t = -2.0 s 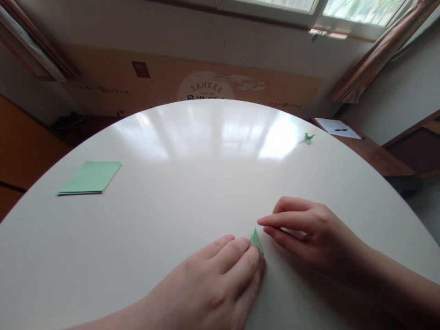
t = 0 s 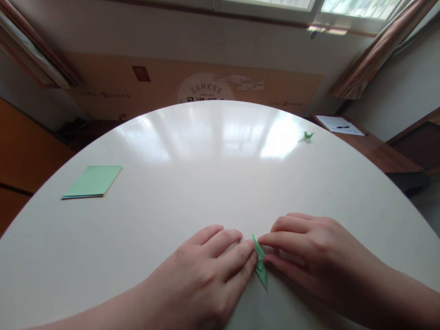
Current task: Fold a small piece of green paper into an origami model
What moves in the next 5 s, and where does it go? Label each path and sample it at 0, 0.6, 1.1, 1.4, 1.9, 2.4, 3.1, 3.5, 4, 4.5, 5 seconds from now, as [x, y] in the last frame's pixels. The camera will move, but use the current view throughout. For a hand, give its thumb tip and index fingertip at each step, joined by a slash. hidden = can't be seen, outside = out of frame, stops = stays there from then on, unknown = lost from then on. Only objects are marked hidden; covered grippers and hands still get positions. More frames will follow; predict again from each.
small folded green paper: [261, 264] [261, 259] [261, 260] [261, 260] [261, 260] [263, 262] [263, 261] [261, 252] [258, 262] [260, 256] [263, 269]
left hand: [246, 281]/[261, 262] [244, 273]/[257, 260] [242, 275]/[258, 260] [244, 281]/[260, 258] [246, 275]/[260, 257] [246, 282]/[260, 261] [246, 282]/[262, 263] [240, 281]/[258, 260] [242, 307]/[263, 291] [245, 284]/[255, 280] [218, 201]/[224, 200]
right hand: [270, 253]/[263, 257] [274, 255]/[268, 267] [275, 253]/[261, 262] [273, 253]/[257, 256] [276, 257]/[256, 261] [267, 253]/[260, 264] [281, 253]/[281, 274] [279, 249]/[269, 254] [273, 250]/[263, 256] [272, 259]/[259, 253] [273, 280]/[261, 273]

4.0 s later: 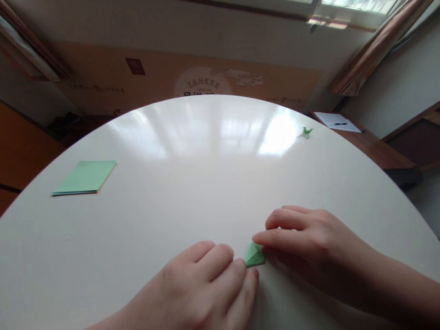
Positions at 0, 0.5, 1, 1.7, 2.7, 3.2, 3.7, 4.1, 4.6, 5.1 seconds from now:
small folded green paper: [254, 256] [256, 250] [259, 262] [298, 201] [263, 196] [261, 195] [256, 193] [264, 194] [260, 192] [263, 191]
left hand: [238, 300]/[259, 284] [241, 278]/[251, 273] [214, 195]/[220, 195] [300, 201]/[268, 217] [269, 205]/[256, 218] [272, 206]/[253, 220] [277, 211]/[258, 224] [271, 218]/[261, 225] [257, 212]/[254, 226] [256, 211]/[248, 224]
right hand: [270, 244]/[260, 250] [269, 253]/[256, 247] [269, 273]/[257, 266] [315, 238]/[273, 174] [280, 218]/[266, 176] [273, 223]/[268, 182] [254, 227]/[253, 229] [263, 233]/[263, 237] [258, 216]/[260, 223] [263, 215]/[262, 218]

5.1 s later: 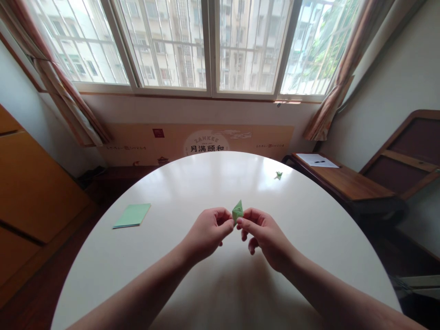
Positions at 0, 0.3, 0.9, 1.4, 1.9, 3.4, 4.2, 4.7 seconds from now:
small folded green paper: [238, 213] [243, 212] [239, 215] [239, 215] [238, 216] [238, 219] [239, 221] [241, 223]
left hand: [236, 223]/[233, 230] [235, 218]/[235, 221] [236, 219]/[239, 215] [237, 218]/[240, 221] [237, 219]/[240, 224] [237, 218]/[237, 225] [241, 223]/[239, 230] [240, 224]/[239, 231]

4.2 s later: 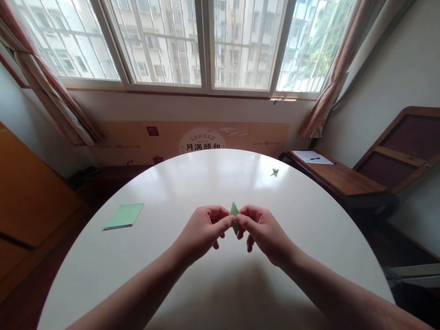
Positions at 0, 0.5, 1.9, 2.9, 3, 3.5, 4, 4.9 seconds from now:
left hand: [236, 220]/[234, 228] [235, 222]/[234, 229] [231, 225]/[228, 233] [230, 219]/[228, 230] [231, 218]/[230, 229] [232, 214]/[228, 224] [233, 213]/[231, 222] [229, 214]/[227, 213]

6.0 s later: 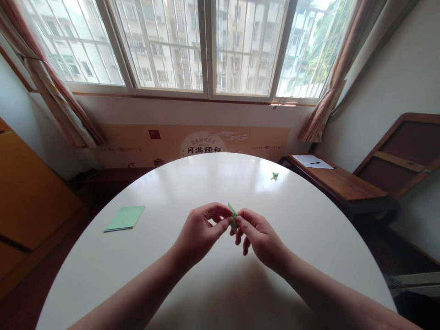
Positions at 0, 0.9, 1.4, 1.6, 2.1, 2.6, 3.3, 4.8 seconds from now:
right hand: [234, 218]/[234, 229] [235, 216]/[233, 227] [235, 214]/[235, 227] [236, 214]/[235, 226] [235, 212]/[233, 224] [235, 214]/[232, 223] [234, 218]/[226, 223] [233, 217]/[223, 219]

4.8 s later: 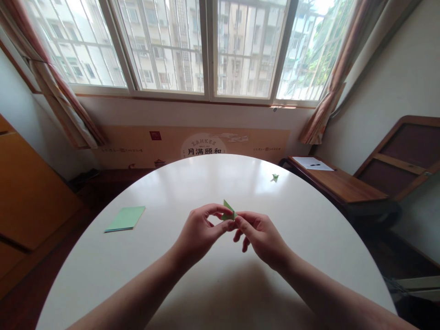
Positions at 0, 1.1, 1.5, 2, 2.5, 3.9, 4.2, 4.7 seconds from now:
right hand: [233, 218]/[223, 220] [238, 213]/[228, 221] [240, 212]/[232, 223] [235, 218]/[229, 221] [233, 219]/[225, 220] [232, 221]/[225, 225] [233, 220]/[226, 226] [239, 219]/[233, 226]

